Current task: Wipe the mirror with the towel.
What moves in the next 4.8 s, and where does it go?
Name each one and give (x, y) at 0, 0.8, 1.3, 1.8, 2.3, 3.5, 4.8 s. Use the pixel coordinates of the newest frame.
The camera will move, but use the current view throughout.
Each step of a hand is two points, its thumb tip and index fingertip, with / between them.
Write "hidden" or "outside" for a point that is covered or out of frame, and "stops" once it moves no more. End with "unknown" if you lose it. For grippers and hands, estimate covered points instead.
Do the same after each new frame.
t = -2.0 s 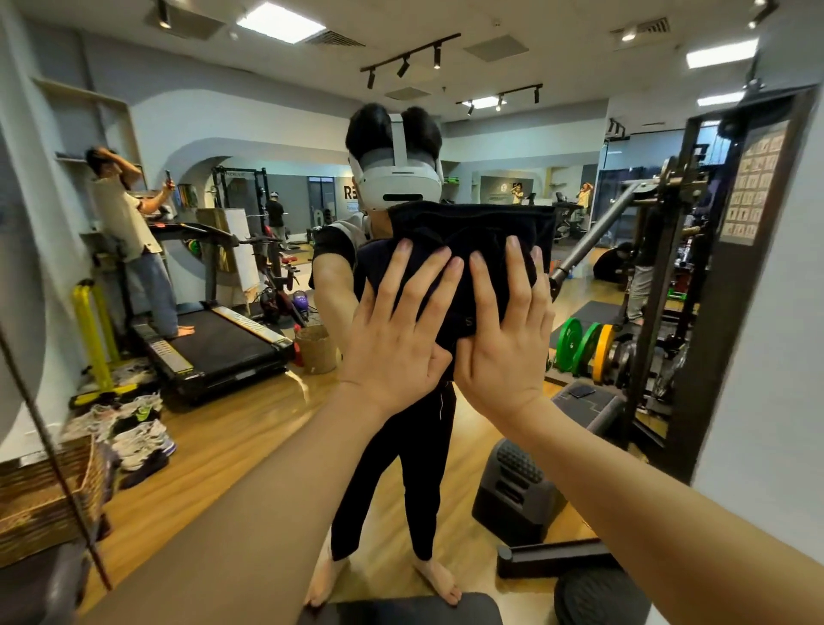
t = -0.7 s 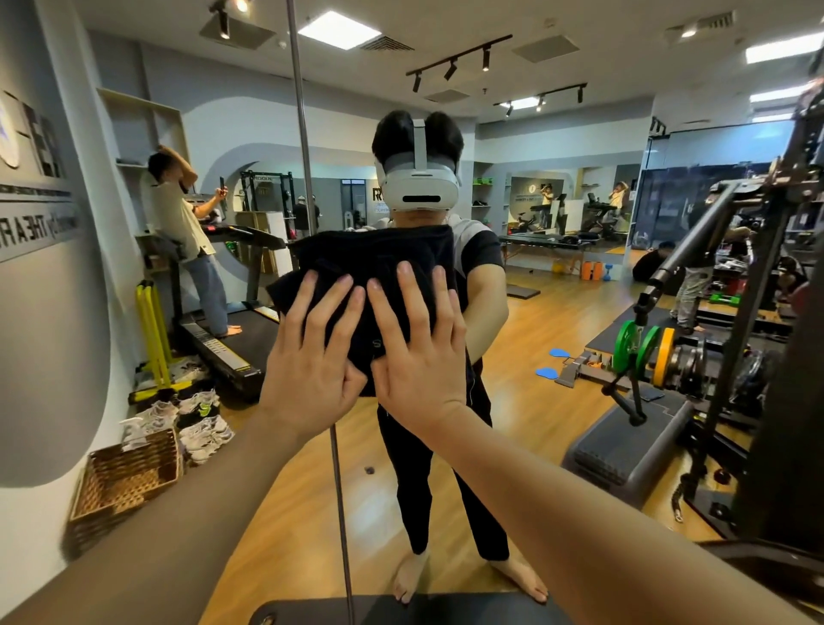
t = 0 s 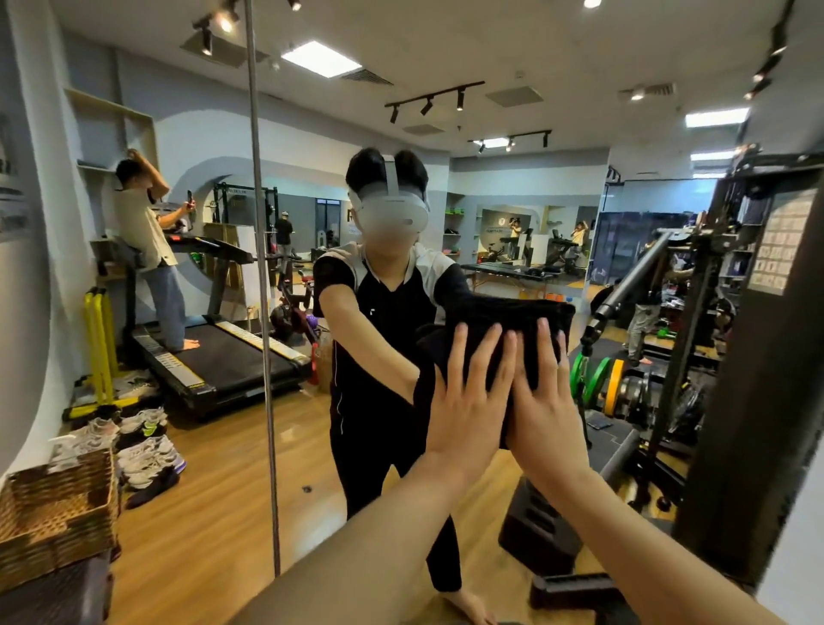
dark navy towel: (496, 358) (296, 309) (516, 375) (715, 376) (775, 374) (776, 328) (370, 488)
left hand: (497, 387)/(504, 323) (311, 356)/(289, 306) (517, 423)/(517, 377) (721, 412)/(729, 368) (776, 422)/(799, 364) (763, 361)/(794, 308) (377, 551)/(379, 489)
right hand: (490, 382)/(510, 326) (303, 359)/(309, 299) (532, 416)/(540, 367) (732, 408)/(747, 366) (779, 406)/(816, 362) (785, 362)/(802, 308) (388, 528)/(398, 482)

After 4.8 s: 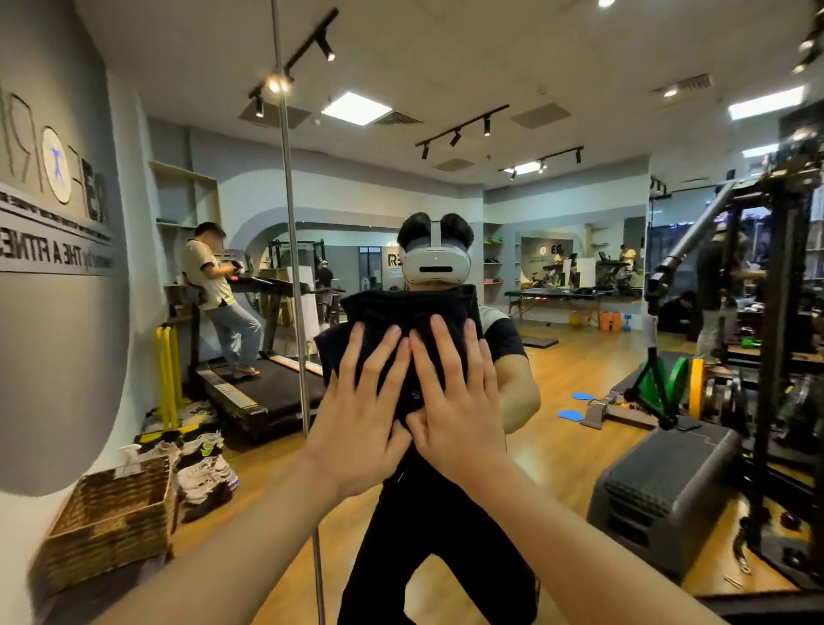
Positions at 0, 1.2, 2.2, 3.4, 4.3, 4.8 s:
dark navy towel: (402, 348) (490, 354) (755, 196) (667, 289) outside outside
left hand: (414, 422)/(412, 347) (506, 408)/(491, 339) (734, 238)/(752, 160) (695, 339)/(686, 266) outside outside
right hand: (426, 400)/(433, 337) (523, 376)/(513, 327) (778, 212)/(788, 151) (729, 315)/(722, 259) outside outside

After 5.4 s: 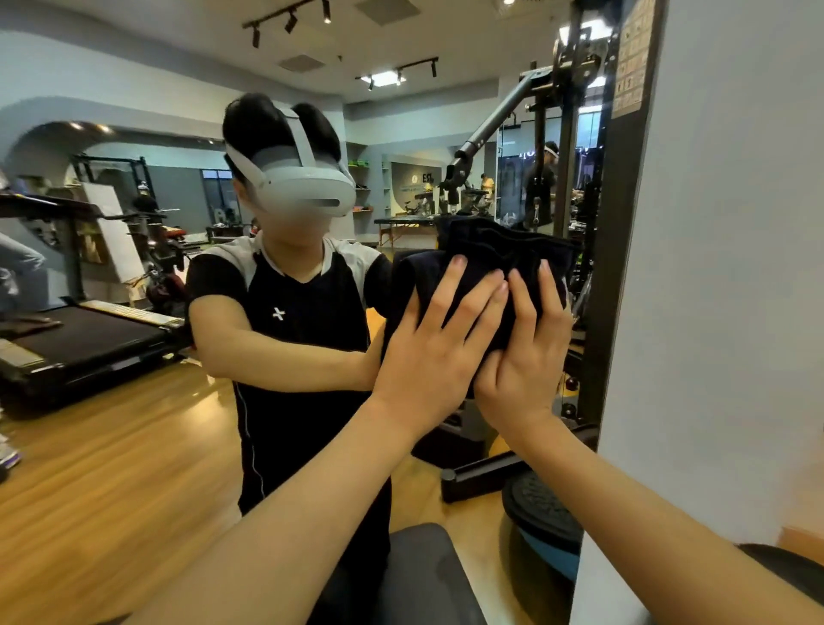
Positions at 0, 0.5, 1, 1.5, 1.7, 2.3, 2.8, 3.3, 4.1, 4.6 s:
dark navy towel: (479, 290) (186, 346) outside (143, 380) (32, 202) outside outside (245, 478) outside (367, 287)
left hand: (474, 329)/(482, 278) (179, 390)/(159, 327) outside (181, 422)/(145, 367) (48, 245)/(4, 164) outside outside (255, 517)/(230, 459) outside (389, 348)/(386, 272)
right hand: (495, 329)/(513, 274) (169, 416)/(196, 313) outside (168, 401)/(155, 340) (61, 231)/(24, 133) outside outside (296, 490)/(269, 445) outside (420, 305)/(408, 251)

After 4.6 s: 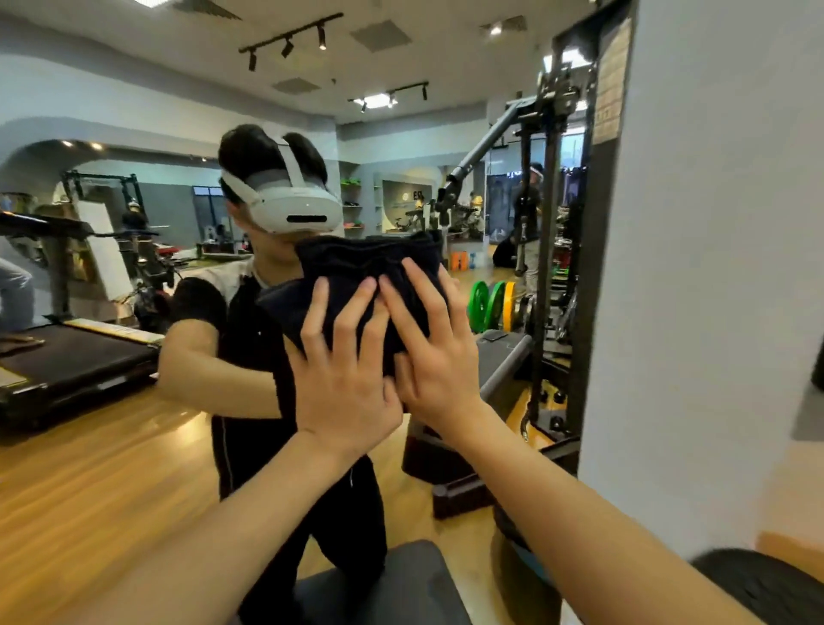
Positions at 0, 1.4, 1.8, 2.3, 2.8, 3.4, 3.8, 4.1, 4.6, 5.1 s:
dark navy towel: (360, 309) (505, 448) (420, 468) (229, 524) outside outside outside (223, 541) (207, 614) (448, 518)
left hand: (381, 365)/(378, 295) (512, 487)/(513, 437) (418, 518)/(413, 462) (229, 574)/(212, 521) outside outside outside (221, 603)/(208, 543) outside (460, 575)/(457, 532)
right hand: (409, 326)/(398, 277) (512, 479)/(527, 421) (412, 513)/(435, 445) (210, 589)/(239, 494) outside outside outside/(243, 620) (210, 582)/(224, 525) outside/(202, 615) (458, 549)/(467, 512)

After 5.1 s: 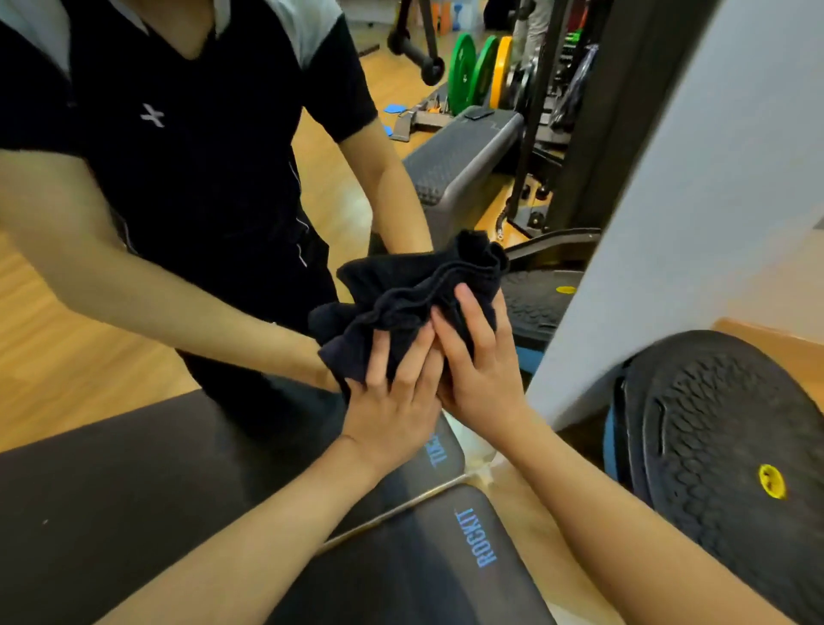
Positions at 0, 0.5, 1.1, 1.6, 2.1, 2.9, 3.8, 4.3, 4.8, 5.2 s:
dark navy towel: (409, 309) (517, 289) (488, 375) (348, 436) (49, 545) (147, 558) (100, 585) (319, 483) (477, 409) (469, 436)
left hand: (423, 370)/(421, 326) (526, 342)/(538, 303) (474, 420)/(496, 390) (332, 484)/(346, 453) (37, 613)/(15, 577) (160, 613)/(156, 574) (129, 611)/(92, 594) (331, 520)/(330, 493) (474, 445)/(484, 424) (461, 467)/(478, 447)
right hand: (422, 345)/(437, 301) (520, 316)/(552, 284) (473, 408)/(499, 366) (328, 482)/(358, 429) outside (171, 592)/(112, 577) (119, 613)/(63, 621) (345, 503)/(323, 496) (472, 432)/(485, 414) (466, 456)/(478, 438)

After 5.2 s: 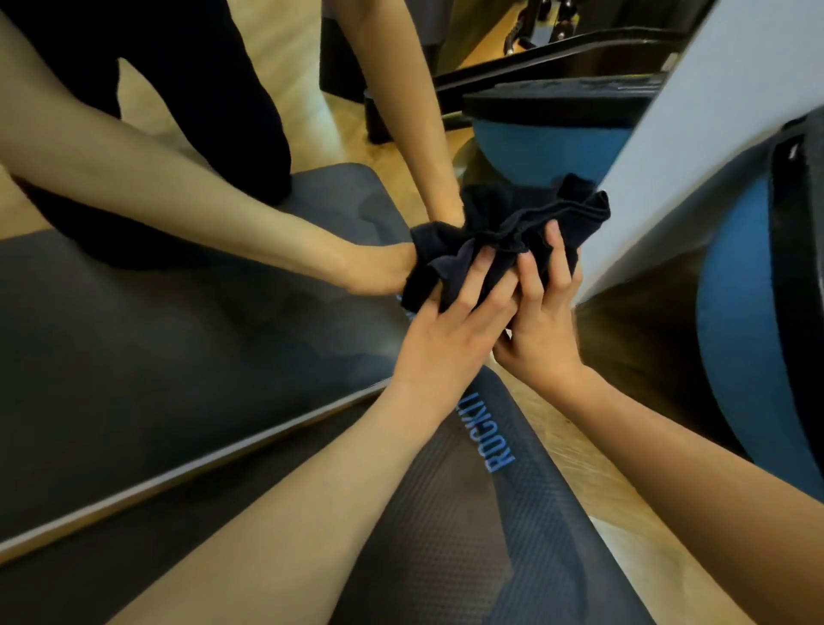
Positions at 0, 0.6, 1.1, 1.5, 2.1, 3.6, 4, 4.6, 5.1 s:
dark navy towel: (502, 245) (240, 352) outside outside (169, 445) outside hidden hidden hidden
left hand: (484, 302)/(518, 267) (189, 424)/(233, 386) outside outside (170, 565)/(186, 478) (542, 227)/(630, 23) unknown
right hand: (487, 296)/(529, 234) (266, 416)/(222, 349) outside outside (237, 480)/(173, 450) (694, 24)/outside unknown

